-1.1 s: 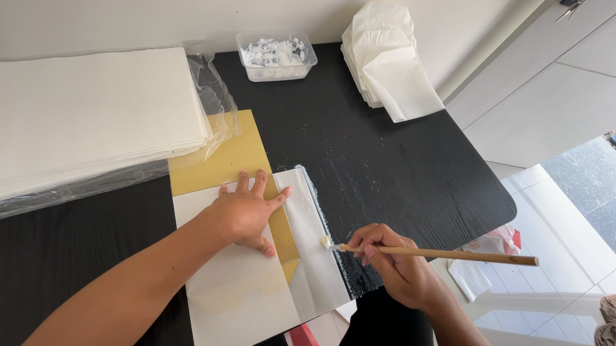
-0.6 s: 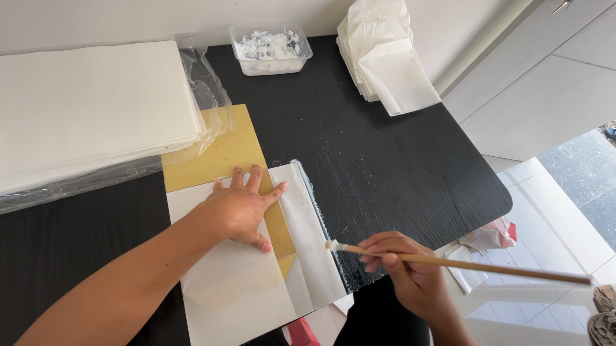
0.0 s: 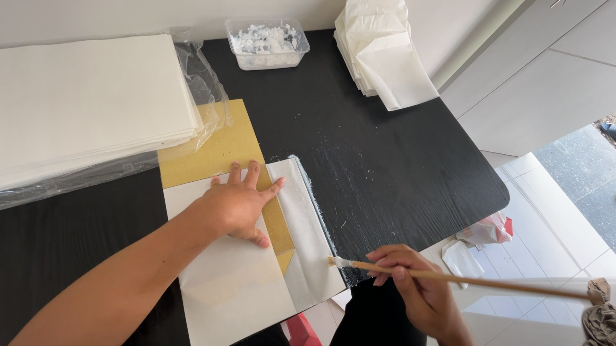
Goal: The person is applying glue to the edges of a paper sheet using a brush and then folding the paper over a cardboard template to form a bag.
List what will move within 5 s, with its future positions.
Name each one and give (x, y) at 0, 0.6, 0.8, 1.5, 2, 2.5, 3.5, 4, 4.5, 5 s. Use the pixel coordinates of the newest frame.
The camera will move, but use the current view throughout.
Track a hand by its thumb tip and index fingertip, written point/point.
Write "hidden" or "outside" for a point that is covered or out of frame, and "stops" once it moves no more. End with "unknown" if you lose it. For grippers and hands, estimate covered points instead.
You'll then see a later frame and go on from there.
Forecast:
long wooden glue brush: (457, 280) (368, 297) (361, 300) (412, 308) (459, 294) (477, 292) (477, 276) (452, 271) (432, 201) (378, 152)
right hand: (398, 268)/(380, 268) (365, 304)/(354, 303) (363, 313)/(352, 312) (411, 311)/(416, 310) (382, 276)/(387, 277) (405, 293)/(406, 298) (406, 281)/(407, 282) (385, 281)/(392, 285) (383, 243)/(372, 243) (344, 192)/(344, 181)

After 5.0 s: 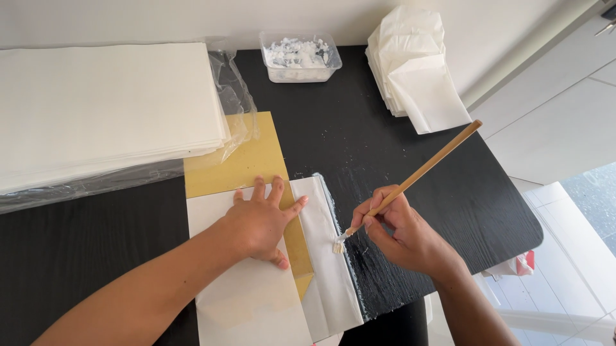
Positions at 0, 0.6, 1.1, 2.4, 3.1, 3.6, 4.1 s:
long wooden glue brush: (408, 183) (389, 141) (407, 174) (433, 270) (397, 180) (381, 136) (396, 163)
right hand: (367, 220)/(369, 210) (347, 167)/(353, 160) (355, 187)/(363, 183) (401, 307)/(405, 307) (364, 219)/(367, 208) (346, 166)/(349, 157) (349, 174)/(356, 170)

